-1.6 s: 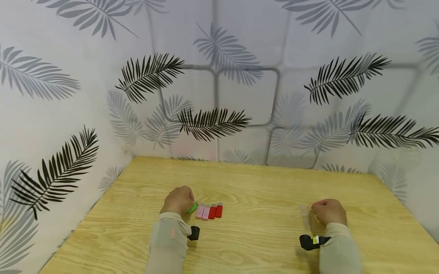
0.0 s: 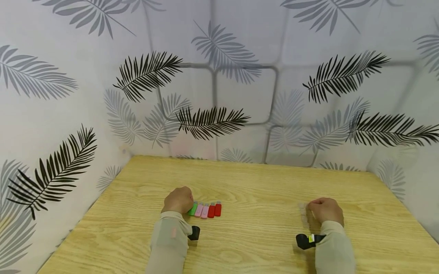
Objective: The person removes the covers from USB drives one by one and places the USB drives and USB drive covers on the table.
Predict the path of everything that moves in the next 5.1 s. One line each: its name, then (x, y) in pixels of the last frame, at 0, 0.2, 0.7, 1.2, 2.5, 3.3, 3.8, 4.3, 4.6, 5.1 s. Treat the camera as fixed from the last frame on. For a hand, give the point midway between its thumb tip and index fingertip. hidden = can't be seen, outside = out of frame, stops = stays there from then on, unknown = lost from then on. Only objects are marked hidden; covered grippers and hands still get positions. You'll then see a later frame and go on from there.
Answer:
green USB drive: hidden hidden (186, 200) (186, 199) (199, 179) (221, 176) (237, 179) (240, 183) stops
clear USB drive cover: hidden hidden (188, 197) (187, 196) (202, 174) (224, 171) (243, 175) (247, 178) (247, 179) hidden
left hand: (193, 197) (192, 196) (184, 195) (186, 197) (200, 181) (217, 178) (232, 178) (235, 181) (238, 178) (245, 179)
right hand: (303, 200) (303, 199) (306, 197) (306, 197) (299, 179) (258, 172) (255, 169) (247, 176) (246, 178) (248, 182)

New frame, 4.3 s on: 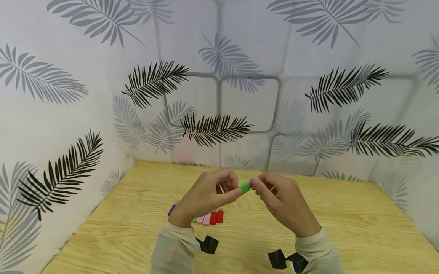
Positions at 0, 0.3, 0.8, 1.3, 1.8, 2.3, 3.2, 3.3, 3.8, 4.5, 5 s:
left hand: (239, 186) (242, 184) (249, 185) stops

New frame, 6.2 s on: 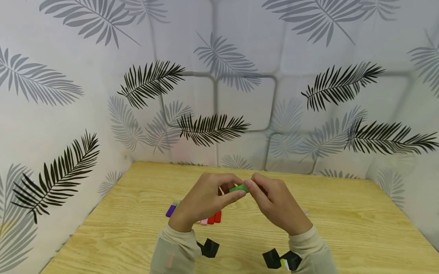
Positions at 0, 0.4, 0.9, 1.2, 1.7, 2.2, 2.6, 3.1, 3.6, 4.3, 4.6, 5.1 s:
green USB drive: (239, 189) (237, 188) (235, 185) (240, 186) (240, 188) (240, 189) (240, 189) (241, 189) (241, 190) (224, 186) (204, 183) (188, 192)
clear USB drive cover: hidden hidden (246, 183) (246, 182) (245, 184) (245, 185) (246, 184) (246, 185) (246, 185) (260, 181) (282, 182) (304, 191)
left hand: (245, 186) (243, 186) (240, 184) (240, 186) (240, 187) (240, 188) (240, 188) (240, 188) (241, 189) (226, 186) (207, 183) (192, 189)
right hand: (249, 186) (246, 184) (244, 179) (244, 178) (243, 180) (243, 180) (244, 179) (245, 180) (244, 180) (258, 178) (276, 177) (297, 186)

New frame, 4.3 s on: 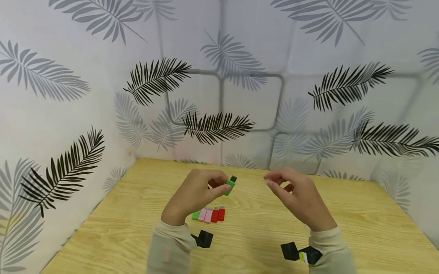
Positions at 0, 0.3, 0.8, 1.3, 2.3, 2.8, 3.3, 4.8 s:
green USB drive: (230, 185) (209, 181) (193, 190) (194, 196) (192, 205) (190, 207) (190, 210) (191, 212)
clear USB drive cover: (266, 180) (288, 181) (310, 191) (315, 205) (315, 220) (312, 221) (312, 221) (311, 217)
left hand: (231, 185) (213, 181) (197, 187) (198, 191) (196, 199) (193, 201) (193, 204) (193, 204)
right hand: (264, 177) (282, 177) (302, 187) (308, 199) (311, 216) (309, 216) (309, 216) (308, 211)

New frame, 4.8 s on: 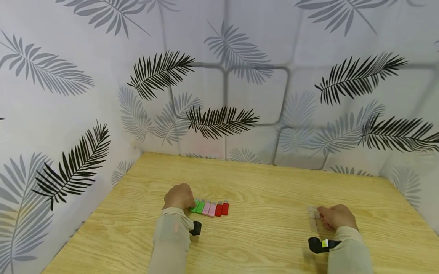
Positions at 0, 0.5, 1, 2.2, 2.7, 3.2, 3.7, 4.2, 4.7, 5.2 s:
green USB drive: hidden (189, 196) (189, 196) (200, 173) (218, 174) (242, 186) (247, 192) (246, 191) (251, 189) (252, 190)
clear USB drive cover: hidden (190, 193) (190, 193) (202, 169) (222, 170) (250, 182) (256, 189) hidden hidden hidden
left hand: (196, 199) (192, 194) (189, 194) (200, 175) (218, 175) (240, 185) (245, 189) (250, 185) (253, 188) (254, 187)
right hand: (312, 207) (313, 207) (313, 206) (302, 173) (279, 169) (268, 174) (254, 186) (256, 190) (262, 188) (263, 191)

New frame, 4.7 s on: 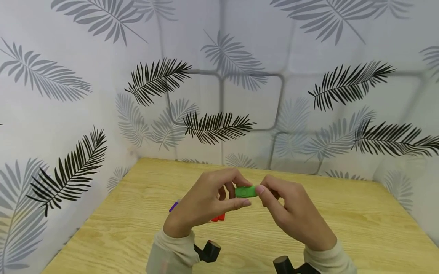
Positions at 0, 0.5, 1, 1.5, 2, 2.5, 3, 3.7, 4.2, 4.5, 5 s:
left hand: (248, 191) (249, 190) (251, 189) (252, 189) (250, 191) (250, 190) (249, 189) (245, 186) (245, 186) (244, 185) (241, 184)
right hand: (257, 191) (258, 194) (260, 192) (261, 191) (261, 192) (262, 190) (261, 190) (258, 189) (259, 189) (258, 189) (252, 182)

